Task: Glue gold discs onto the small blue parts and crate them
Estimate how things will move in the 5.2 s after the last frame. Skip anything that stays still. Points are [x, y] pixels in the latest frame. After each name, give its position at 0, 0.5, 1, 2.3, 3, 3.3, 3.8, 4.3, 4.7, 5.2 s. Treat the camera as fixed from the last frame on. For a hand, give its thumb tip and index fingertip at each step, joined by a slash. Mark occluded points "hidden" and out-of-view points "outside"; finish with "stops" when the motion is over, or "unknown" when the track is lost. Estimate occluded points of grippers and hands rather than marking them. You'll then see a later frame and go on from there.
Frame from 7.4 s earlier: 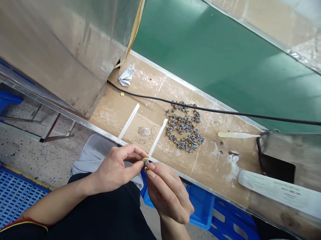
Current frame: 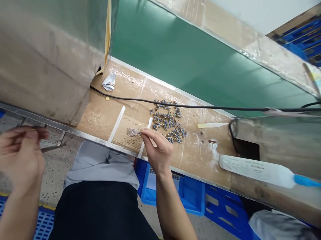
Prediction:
small blue part: [139, 132] [137, 134] [137, 133] [139, 133] [143, 139] [130, 151] [128, 151] [127, 152] [126, 154] [126, 156]
gold disc: hidden [81, 144] [81, 144] [83, 145] [114, 149] [123, 151] [123, 152] [124, 153] hidden hidden
right hand: [144, 135]/[140, 132] [141, 136]/[137, 133] [142, 135]/[138, 133] [142, 134]/[138, 132] [146, 141]/[145, 139] [135, 153]/[132, 151] [132, 154]/[129, 151] [133, 155]/[129, 152] [132, 160]/[127, 155] [130, 164]/[127, 163]

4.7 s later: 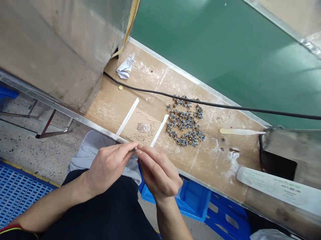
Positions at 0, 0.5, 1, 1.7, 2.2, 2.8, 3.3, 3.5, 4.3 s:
small blue part: [135, 150] [134, 152] [134, 154] [143, 161] [150, 164] [181, 183] hidden hidden hidden
gold disc: hidden hidden hidden [144, 155] [150, 158] [182, 180] hidden hidden hidden
left hand: [133, 151]/[139, 144] [131, 149]/[139, 145] [132, 150]/[141, 147] [140, 155]/[144, 156] [147, 158]/[150, 161] [172, 182]/[167, 174] [155, 170]/[150, 164] [153, 170]/[148, 164] [148, 165]/[144, 162]
right hand: [140, 156]/[137, 152] [137, 161]/[136, 159] [138, 161]/[137, 158] [147, 157]/[147, 155] [155, 160]/[154, 160] [185, 184]/[185, 180] [190, 175]/[192, 177] [186, 173]/[190, 176] [232, 193]/[218, 187]

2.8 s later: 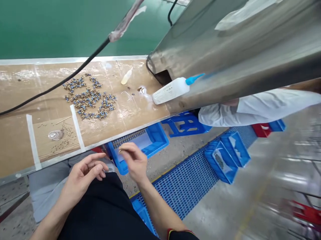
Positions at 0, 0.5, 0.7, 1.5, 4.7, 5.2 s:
small blue part: hidden hidden hidden hidden [65, 143] [52, 146]
left hand: [102, 164]/[105, 157] [90, 166]/[93, 160] [90, 166]/[92, 161] [85, 166]/[90, 163] unknown
right hand: [123, 149]/[121, 146] [145, 129]/[148, 128] [144, 129]/[148, 128] [152, 125]/[149, 127] [69, 141]/[64, 142] [58, 143]/[50, 146]

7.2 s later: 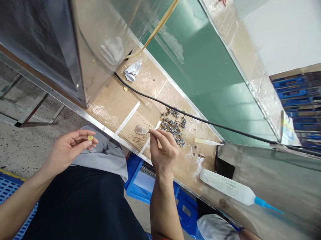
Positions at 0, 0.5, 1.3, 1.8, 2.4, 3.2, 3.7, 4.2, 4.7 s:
small blue part: [148, 131] [159, 137] [162, 149] [164, 150] [144, 153] [139, 152] [140, 154] [140, 158] [141, 159]
gold disc: [90, 138] [119, 143] [126, 147] [129, 148] [133, 149] [134, 152] [136, 155] [137, 155] [139, 156]
left hand: [94, 140]/[95, 136] [120, 146]/[125, 138] [126, 148]/[128, 149] [130, 145]/[131, 144] [135, 153]/[142, 145] [135, 155]/[146, 146] [136, 158]/[147, 148] [131, 163]/[149, 151] [136, 160]/[144, 154]
right hand: [153, 134]/[149, 131] [161, 139]/[161, 136] [164, 149]/[164, 148] [165, 150]/[169, 149] [146, 155]/[152, 156] [143, 156]/[145, 156] [144, 161]/[144, 159] [144, 165]/[144, 164] [142, 166]/[145, 167]

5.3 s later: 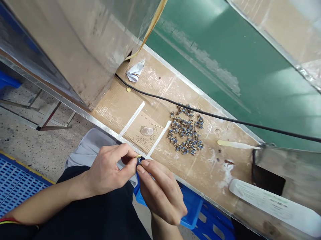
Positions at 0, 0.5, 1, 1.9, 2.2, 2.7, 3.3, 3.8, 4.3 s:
small blue part: [140, 161] [142, 163] [149, 163] hidden hidden hidden hidden hidden hidden
gold disc: [138, 156] [141, 155] [150, 157] hidden hidden hidden hidden hidden hidden
left hand: [134, 157]/[136, 162] [136, 156]/[138, 161] [146, 160]/[139, 156] [145, 176]/[142, 169] [144, 178]/[142, 172] [143, 177]/[140, 172] [142, 177]/[139, 172] stops
right hand: [139, 169]/[140, 171] [151, 160]/[152, 155] [161, 162]/[156, 159] [187, 184]/[190, 186] [180, 181]/[185, 184] [180, 186]/[186, 187] [178, 184]/[184, 187] stops

